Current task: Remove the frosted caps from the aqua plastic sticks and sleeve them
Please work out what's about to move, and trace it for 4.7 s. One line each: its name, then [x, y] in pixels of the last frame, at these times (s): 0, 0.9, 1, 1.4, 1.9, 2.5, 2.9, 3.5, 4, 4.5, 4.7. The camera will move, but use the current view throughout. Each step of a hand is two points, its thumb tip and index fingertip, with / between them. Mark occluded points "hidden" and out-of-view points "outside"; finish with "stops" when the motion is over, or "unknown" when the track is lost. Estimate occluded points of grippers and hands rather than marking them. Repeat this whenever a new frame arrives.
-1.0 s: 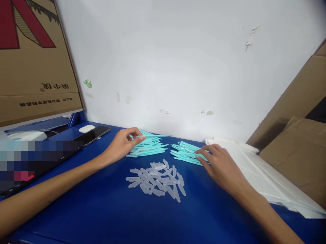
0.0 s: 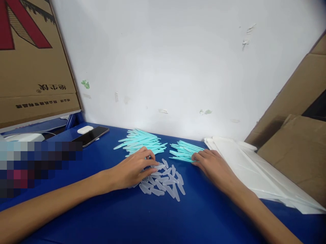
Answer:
aqua plastic stick: hidden [190, 148] [189, 147] [186, 158] [183, 161] [185, 162] [177, 161] [174, 164] [163, 171] [149, 155] [152, 159]
frosted plastic cap: hidden hidden [156, 162] [157, 160] [154, 157] [156, 157] [157, 158] [156, 160] [152, 167] hidden hidden
left hand: [156, 171]/[161, 167] [155, 168]/[155, 170] [153, 166]/[153, 168] [154, 165]/[159, 158] [156, 160]/[158, 156] [158, 156]/[158, 156] [159, 158]/[158, 159] [160, 161]/[159, 161] [163, 170]/[162, 170] [149, 150]/[150, 148] [145, 149]/[144, 149]
right hand: [194, 161]/[194, 163] [196, 157]/[191, 147] [197, 157]/[189, 150] [194, 158]/[188, 153] [189, 162]/[185, 159] [194, 175]/[179, 163] [197, 169]/[181, 171] [195, 171]/[178, 172] [189, 176]/[171, 180] [191, 160]/[183, 153] [191, 163]/[188, 159]

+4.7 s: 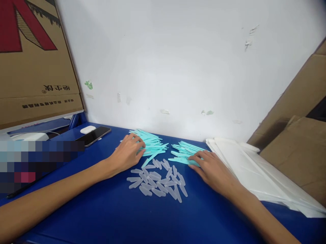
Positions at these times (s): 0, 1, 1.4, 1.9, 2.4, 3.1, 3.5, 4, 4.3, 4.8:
aqua plastic stick: hidden [183, 158] [180, 161] [179, 161] [178, 160] [176, 163] [172, 167] [148, 143] hidden hidden
frosted plastic cap: hidden [152, 155] [155, 155] [155, 154] [158, 154] [159, 156] [158, 162] hidden hidden hidden
left hand: [146, 149]/[146, 149] [154, 158]/[156, 157] [158, 152]/[156, 153] [157, 152]/[154, 152] [156, 151]/[155, 151] [158, 154]/[156, 154] [162, 164]/[158, 166] [147, 145]/[144, 147] [150, 155]/[150, 156] [153, 168]/[156, 171]
right hand: [192, 164]/[189, 160] [194, 161]/[184, 156] [185, 165]/[181, 159] [185, 165]/[181, 159] [186, 166]/[181, 158] [184, 169]/[179, 163] [182, 174]/[176, 169] [195, 159]/[192, 155] [196, 162]/[195, 162] [196, 163]/[195, 164]

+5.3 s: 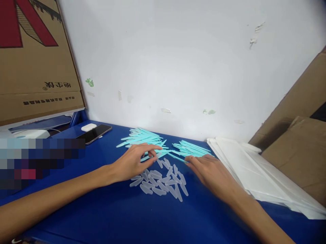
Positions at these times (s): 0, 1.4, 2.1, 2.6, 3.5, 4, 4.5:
aqua plastic stick: [181, 159] [179, 160] [176, 165] [171, 167] hidden hidden hidden
frosted plastic cap: [151, 155] [156, 153] [159, 158] [159, 165] hidden hidden hidden
frosted plastic cap: hidden hidden hidden hidden [160, 163] [156, 165] [153, 151]
left hand: [158, 158]/[162, 153] [157, 151]/[150, 155] [161, 157]/[154, 162] [163, 163]/[161, 168] [156, 164]/[164, 161] [152, 165]/[155, 166] [154, 152]/[158, 148]
right hand: [189, 165]/[188, 163] [188, 166]/[185, 164] [186, 169]/[180, 165] [184, 171]/[177, 166] [203, 163]/[193, 161] [202, 168]/[191, 166] [204, 168]/[190, 163]

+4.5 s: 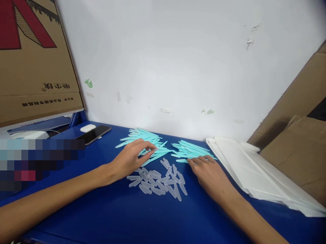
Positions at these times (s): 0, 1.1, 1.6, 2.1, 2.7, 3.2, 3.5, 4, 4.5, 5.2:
aqua plastic stick: hidden [182, 156] [173, 165] [174, 165] [169, 167] [152, 146] hidden hidden hidden hidden
frosted plastic cap: [152, 151] [157, 156] [160, 159] [160, 158] [159, 164] hidden hidden hidden hidden hidden
aqua plastic stick: hidden hidden [204, 165] [204, 165] [204, 165] [204, 165] [191, 164] [185, 164] [184, 164] [177, 167]
frosted plastic cap: hidden hidden hidden hidden hidden hidden hidden hidden [155, 164] [162, 160]
left hand: [153, 152]/[157, 148] [160, 154]/[158, 157] [161, 157]/[160, 159] [161, 157]/[160, 157] [163, 165]/[162, 167] [148, 146]/[149, 148] [151, 156]/[158, 152] [155, 172]/[167, 161] [144, 162]/[158, 163] [162, 160]/[159, 160]
right hand: [203, 167]/[189, 162] [198, 164]/[184, 156] [187, 170]/[177, 164] [182, 171]/[175, 163] [181, 171]/[174, 163] [201, 164]/[202, 166] [195, 164]/[194, 166] [190, 165]/[185, 162] [191, 164]/[185, 162] [182, 172]/[176, 167]

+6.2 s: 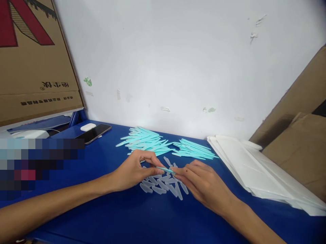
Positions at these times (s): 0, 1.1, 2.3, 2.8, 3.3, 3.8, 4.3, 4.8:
aqua plastic stick: hidden [186, 160] [182, 157] [181, 159] [180, 159] [171, 164] [163, 157] [159, 153]
frosted plastic cap: hidden [167, 162] [155, 148] [157, 152] [159, 152] [158, 160] [148, 156] [144, 155]
left hand: [166, 173]/[162, 172] [156, 165]/[166, 159] [158, 149]/[158, 147] [160, 151]/[158, 150] [159, 151]/[158, 150] [162, 162]/[162, 161] [152, 157]/[150, 157] [148, 156]/[145, 157]
right hand: [179, 176]/[172, 170] [193, 160]/[193, 161] [189, 161]/[183, 154] [189, 163]/[183, 160] [189, 161]/[182, 159] [183, 168]/[176, 166] [195, 155]/[190, 153] [192, 156]/[188, 157]

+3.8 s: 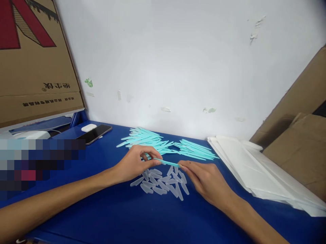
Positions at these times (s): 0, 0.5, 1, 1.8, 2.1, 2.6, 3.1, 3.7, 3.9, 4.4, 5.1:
aqua plastic stick: [172, 164] [163, 158] [160, 153] [158, 156] stops
frosted plastic cap: [158, 160] [148, 156] [145, 155] hidden hidden hidden hidden hidden hidden hidden hidden
left hand: [163, 162]/[163, 161] [153, 158]/[151, 158] [148, 156]/[146, 157] [144, 153]/[146, 150] [144, 154]/[146, 150] [145, 154]/[147, 150] [147, 155]/[147, 151] [147, 156]/[148, 150] [147, 156]/[149, 150] [148, 156]/[149, 150] [150, 153]/[151, 150]
right hand: [183, 168]/[176, 166] [195, 155]/[191, 153] [193, 157]/[189, 157] [190, 159]/[186, 159] stops

